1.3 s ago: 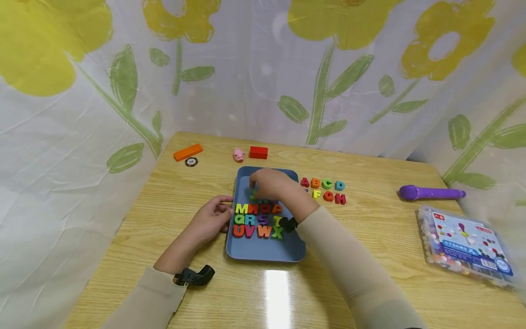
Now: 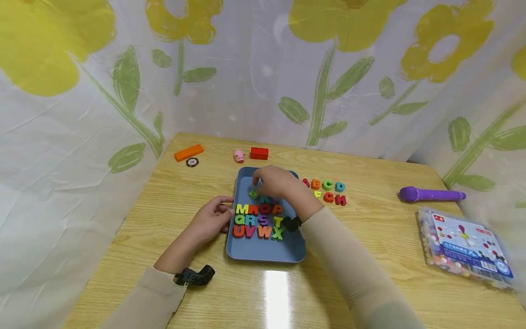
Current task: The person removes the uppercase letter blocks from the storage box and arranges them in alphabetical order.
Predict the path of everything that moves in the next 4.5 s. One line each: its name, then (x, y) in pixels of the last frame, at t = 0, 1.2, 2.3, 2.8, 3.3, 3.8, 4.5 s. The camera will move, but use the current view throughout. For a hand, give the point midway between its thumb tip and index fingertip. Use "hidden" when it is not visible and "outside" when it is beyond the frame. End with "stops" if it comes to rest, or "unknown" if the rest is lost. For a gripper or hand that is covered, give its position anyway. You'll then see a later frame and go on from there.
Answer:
green letter J block: (254, 194) (319, 199) (314, 206) stops
teal letter K block: (263, 199) (263, 199) (263, 199) (263, 199) (263, 199) (263, 197) (283, 174)
right hand: (249, 189) (315, 204) (306, 204) (306, 207) (291, 191) (261, 196) (279, 179)

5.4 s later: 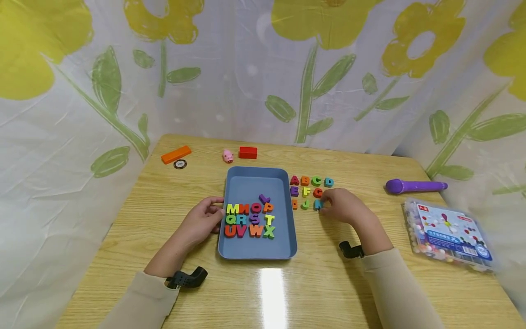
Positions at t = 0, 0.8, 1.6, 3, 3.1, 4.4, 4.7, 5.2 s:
purple letter L block: (265, 198) (265, 198) (261, 190) (331, 207) stops
yellow letter M block: (233, 209) (233, 209) (233, 209) (233, 209) (233, 209) (237, 196) (284, 187) (299, 215)
right hand: (313, 206) (266, 192) (259, 193) (317, 203) (292, 197) (236, 197) (280, 192) (295, 216)

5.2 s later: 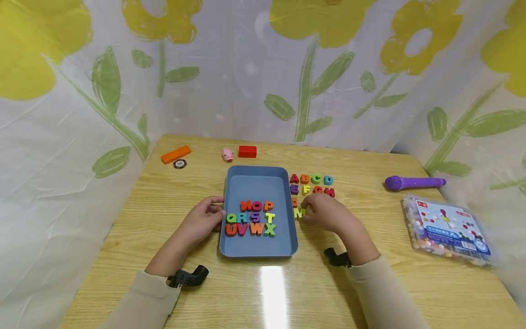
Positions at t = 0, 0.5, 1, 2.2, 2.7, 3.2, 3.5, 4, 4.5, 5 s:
orange-red letter N block: (246, 206) (246, 206) (246, 206) (267, 186) (314, 208) (311, 213) stops
right hand: (295, 213) (293, 211) (252, 195) (265, 189) (310, 209) (307, 215) (307, 213) (270, 195) (256, 202) (254, 203)

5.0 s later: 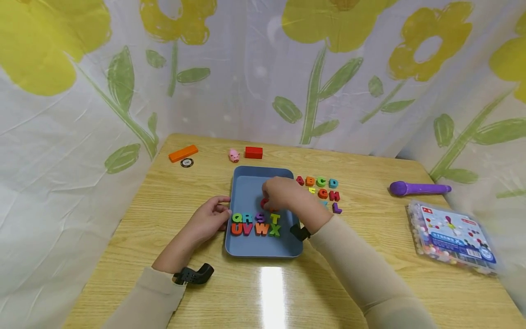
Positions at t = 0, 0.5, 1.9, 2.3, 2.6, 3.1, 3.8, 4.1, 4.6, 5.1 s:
red letter O block: (265, 204) (269, 196) (329, 218) stops
orange letter P block: (274, 207) (274, 207) (274, 207) (274, 207) (274, 207) (273, 206) (335, 199) (344, 216) stops
right hand: (260, 204) (264, 199) (322, 209) (296, 194) (271, 203) (269, 206) (326, 201) (335, 215) (334, 217) (260, 202)

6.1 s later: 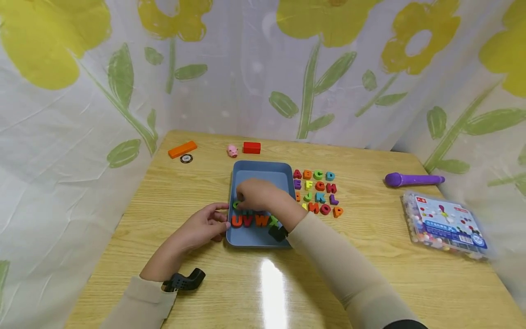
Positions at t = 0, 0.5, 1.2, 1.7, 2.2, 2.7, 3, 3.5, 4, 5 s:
green letter Q block: (237, 206) (238, 200) (307, 208) (304, 219) stops
teal letter R block: (248, 211) (248, 211) (248, 211) (248, 211) (248, 211) (246, 208) (245, 208) (257, 193) (319, 213) hidden
right hand: (234, 207) (234, 202) (301, 211) (297, 221) (277, 201) (242, 208) (239, 207) (252, 197) (311, 216) (257, 203)

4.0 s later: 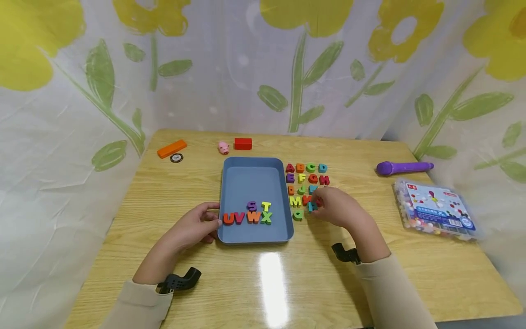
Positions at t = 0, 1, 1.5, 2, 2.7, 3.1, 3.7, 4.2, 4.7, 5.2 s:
purple letter S block: (251, 206) (251, 206) (250, 204) (248, 200) (324, 200) (323, 212) stops
yellow letter T block: (266, 207) (266, 207) (266, 207) (266, 207) (266, 207) (266, 207) (266, 207) (266, 207) (265, 207) (300, 190)
right hand: (304, 209) (250, 199) (244, 204) (243, 203) (314, 202) (316, 213) (289, 195) (264, 202) (259, 202) (295, 189)

